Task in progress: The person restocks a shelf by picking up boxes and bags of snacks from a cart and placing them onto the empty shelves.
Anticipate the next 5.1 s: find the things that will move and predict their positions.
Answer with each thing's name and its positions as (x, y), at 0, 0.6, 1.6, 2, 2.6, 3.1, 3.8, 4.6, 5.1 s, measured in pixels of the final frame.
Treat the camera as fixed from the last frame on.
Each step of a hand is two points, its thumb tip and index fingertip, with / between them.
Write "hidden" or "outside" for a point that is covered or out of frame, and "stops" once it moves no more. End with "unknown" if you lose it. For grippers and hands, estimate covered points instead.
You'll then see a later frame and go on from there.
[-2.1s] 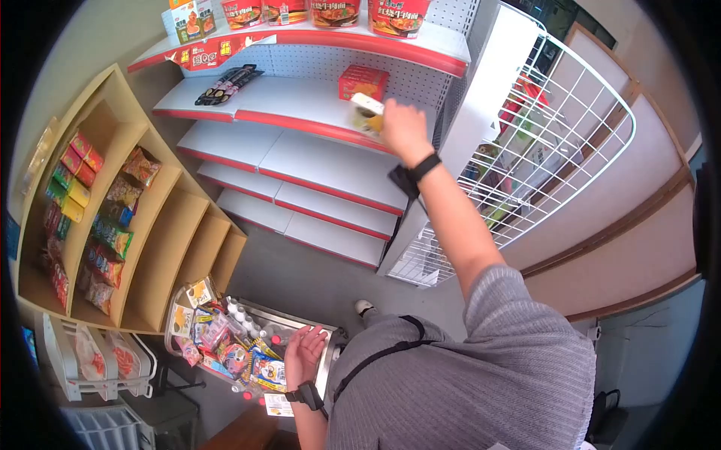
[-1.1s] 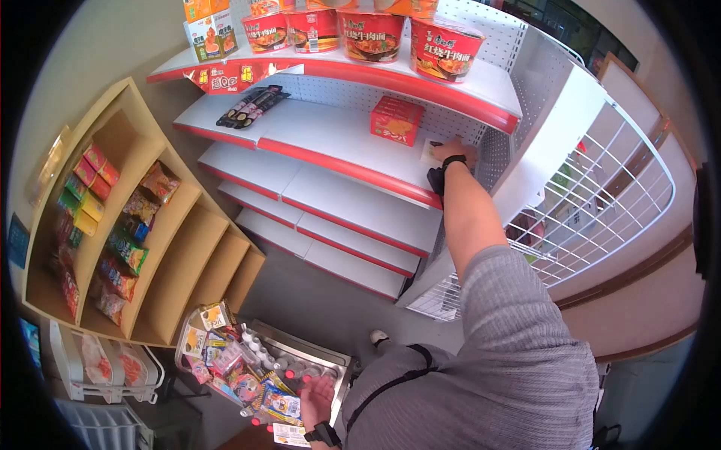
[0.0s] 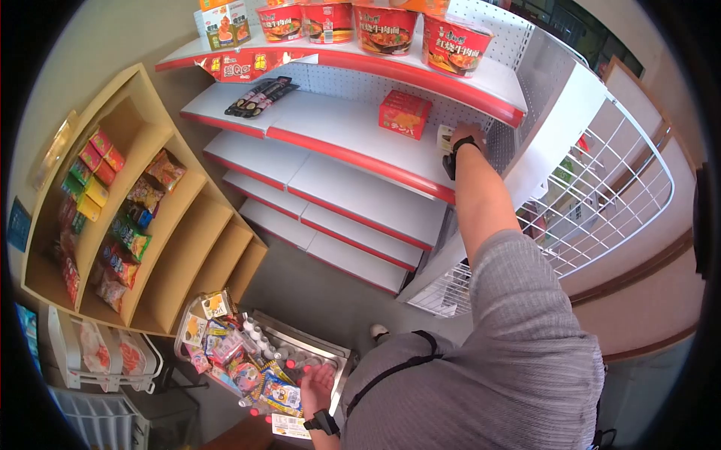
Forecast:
white and yellow biscuit box: (451, 139) (444, 121) (459, 128) stops
row of red biscuit boxes: (404, 114) (404, 114) (404, 114) (399, 113) (401, 117) (405, 115) (409, 116) (414, 118) (419, 120)
left hand: (310, 370)/(318, 368) (318, 368)/(326, 365) (324, 361)/(331, 358) (325, 366)/(333, 362) (327, 369)/(335, 366) (324, 364)/(334, 359) (326, 364)/(336, 360) (327, 369)/(336, 365) (314, 377)/(323, 371)
right hand: (456, 133)/(465, 127) (455, 115)/(462, 109) (422, 103)/(429, 94) (388, 119)/(397, 89) (392, 124)/(400, 92) (397, 123)/(406, 90) unknown

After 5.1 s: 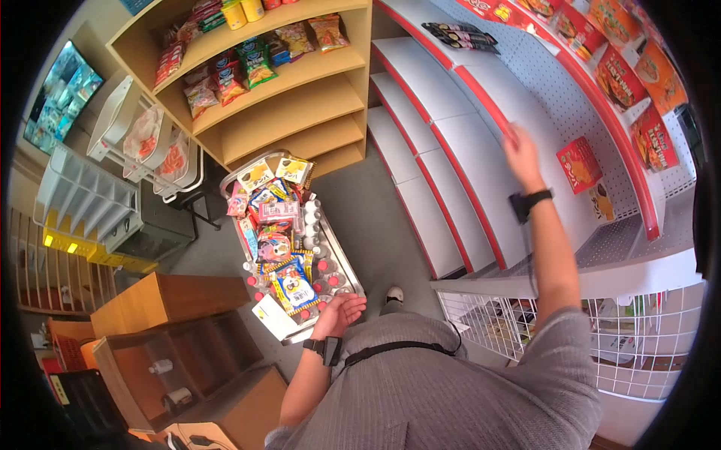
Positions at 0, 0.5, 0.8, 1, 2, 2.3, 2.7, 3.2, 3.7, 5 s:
white and yellow biscuit box: (294, 170) (294, 170) (294, 170) (294, 170) (291, 169) (293, 170) (331, 195) (335, 272) (444, 237) (604, 207)
left hand: (345, 296)/(356, 296) (301, 300)/(311, 300) (294, 293)/(305, 292) (291, 292)/(303, 291) (305, 299)/(316, 295) (305, 298)/(316, 294) (298, 283)/(309, 281) (321, 286)/(324, 273) (348, 297)/(357, 289) (343, 285)/(351, 286)
right hand: (504, 138)/(511, 125) (396, 292)/(398, 289) (403, 272)/(406, 273) (376, 243)/(379, 244) (301, 173)/(307, 169) (303, 173)/(308, 169) (355, 194)/(352, 193) (363, 275)/(358, 263) (457, 249)/(463, 232) (602, 207)/(613, 209)

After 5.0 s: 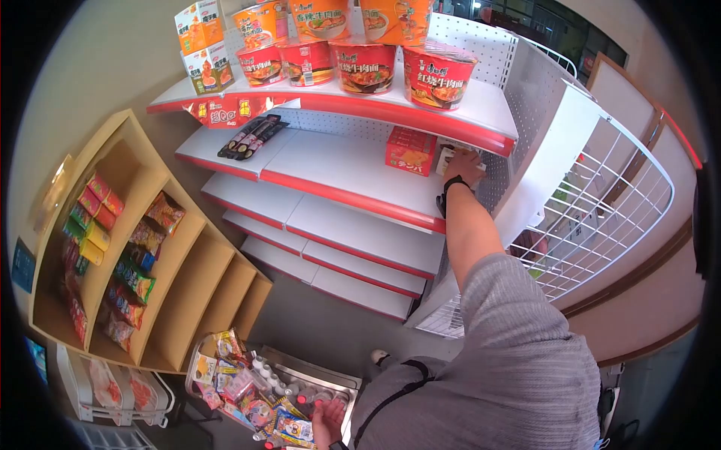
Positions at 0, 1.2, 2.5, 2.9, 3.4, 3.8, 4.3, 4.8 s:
left hand: (318, 406)/(328, 400) (326, 413)/(337, 407) (332, 410)/(340, 405) (334, 412)/(342, 407) (332, 413)/(340, 408) (334, 413)/(341, 409) (332, 414)/(339, 410) (325, 417)/(336, 409)
right hand: (456, 161)/(467, 151) (459, 151)/(466, 144) (413, 159)/(419, 133) (410, 164)/(410, 135) (411, 160)/(404, 138) (412, 162)/(404, 138) (411, 160)/(402, 138) (381, 154)/(384, 134)

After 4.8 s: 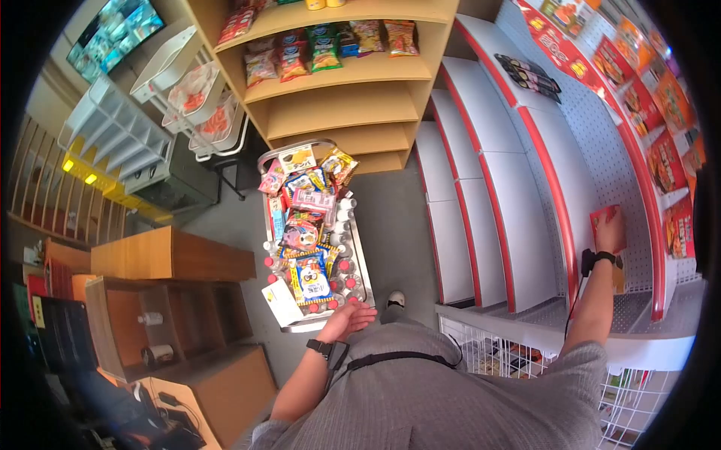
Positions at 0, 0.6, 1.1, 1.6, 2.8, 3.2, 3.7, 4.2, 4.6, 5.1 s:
white and yellow biscuit box: (297, 159) (297, 159) (297, 159) (297, 158) (353, 197) (363, 275) (539, 258) (613, 288) (618, 273) (616, 272)
left hand: (356, 304)/(369, 307) (284, 300)/(297, 300) (274, 295)/(286, 292) (302, 327)/(312, 323) (307, 260)/(320, 255) (349, 279)/(352, 262) (420, 294)/(429, 283) (373, 283)/(383, 285) (354, 272)/(364, 275) (368, 277)/(376, 281)
right hand: (602, 210)/(615, 203) (388, 269)/(385, 258) (358, 199)/(355, 186) (311, 154)/(304, 142) (383, 177)/(376, 176) (400, 282)/(401, 265) (539, 284)/(553, 275) (618, 282)/(621, 285) (622, 274)/(626, 275) (621, 274)/(627, 273)

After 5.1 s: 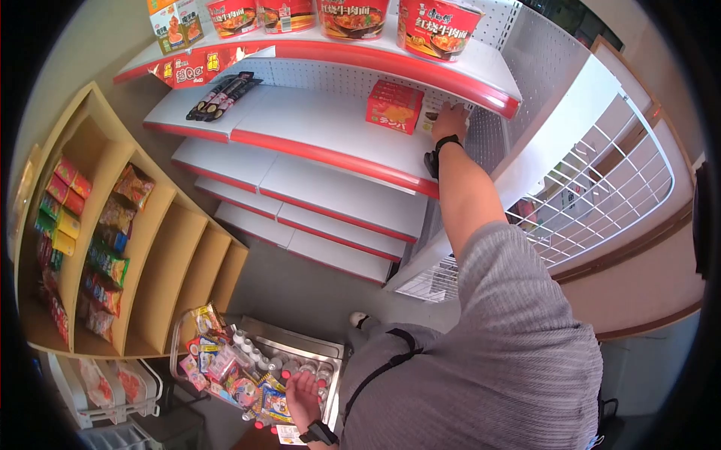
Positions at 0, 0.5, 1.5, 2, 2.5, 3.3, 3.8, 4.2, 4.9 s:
white and yellow biscuit box: (290, 434) (290, 434) (290, 434) (290, 434) (290, 434) (290, 434) (299, 428) (297, 436) (296, 385)
left hand: (288, 381)/(297, 375) (294, 393)/(304, 385) (296, 439)/(300, 431) (277, 411)/(281, 402) (294, 428)/(296, 419) (297, 438)/(299, 435) (314, 434)/(316, 436) (308, 443)/(311, 443) (279, 400)/(288, 389)
right hand: (443, 115)/(447, 107) (421, 114)/(441, 104) (390, 325)/(389, 327) (306, 322)/(304, 321) (224, 354)/(215, 347) (255, 352)/(253, 355) (299, 373)/(298, 374) (322, 375)/(322, 375) (294, 362)/(274, 354)

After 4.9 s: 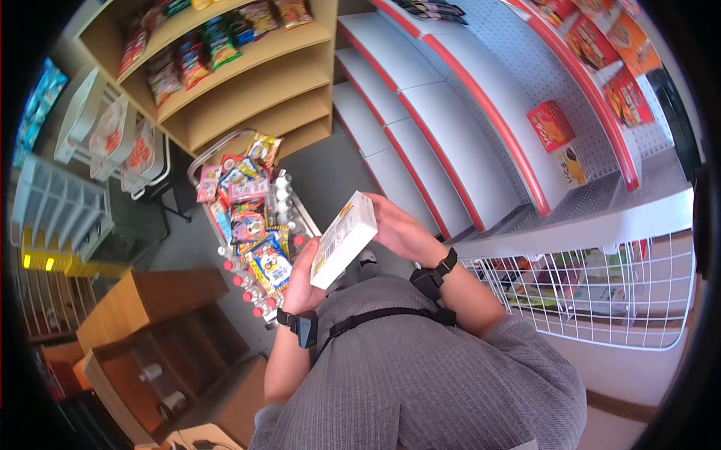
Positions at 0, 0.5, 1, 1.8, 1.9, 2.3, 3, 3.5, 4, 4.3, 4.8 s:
white and yellow biscuit box: (344, 240) (387, 219) (454, 204) (572, 176) (572, 176) (575, 169) (572, 170) stops
left hand: (312, 241)/(329, 239) (367, 221)/(387, 219) (381, 236)/(390, 237) (328, 248)/(339, 252) (327, 250)/(339, 253) (338, 254)/(348, 258) (345, 266)/(355, 269) (322, 274)/(334, 274) (281, 301)/(286, 297) (272, 291)/(270, 286) (270, 288)/(270, 288)
right hand: (381, 210)/(357, 195) (413, 210)/(399, 203) (460, 203)/(463, 182) (573, 171)/(578, 171) (570, 168)/(578, 168) (573, 162)/(579, 162) (570, 159)/(576, 160) (544, 127)/(558, 126) (385, 262)/(386, 257) (395, 254)/(393, 254) (408, 264)/(409, 268)

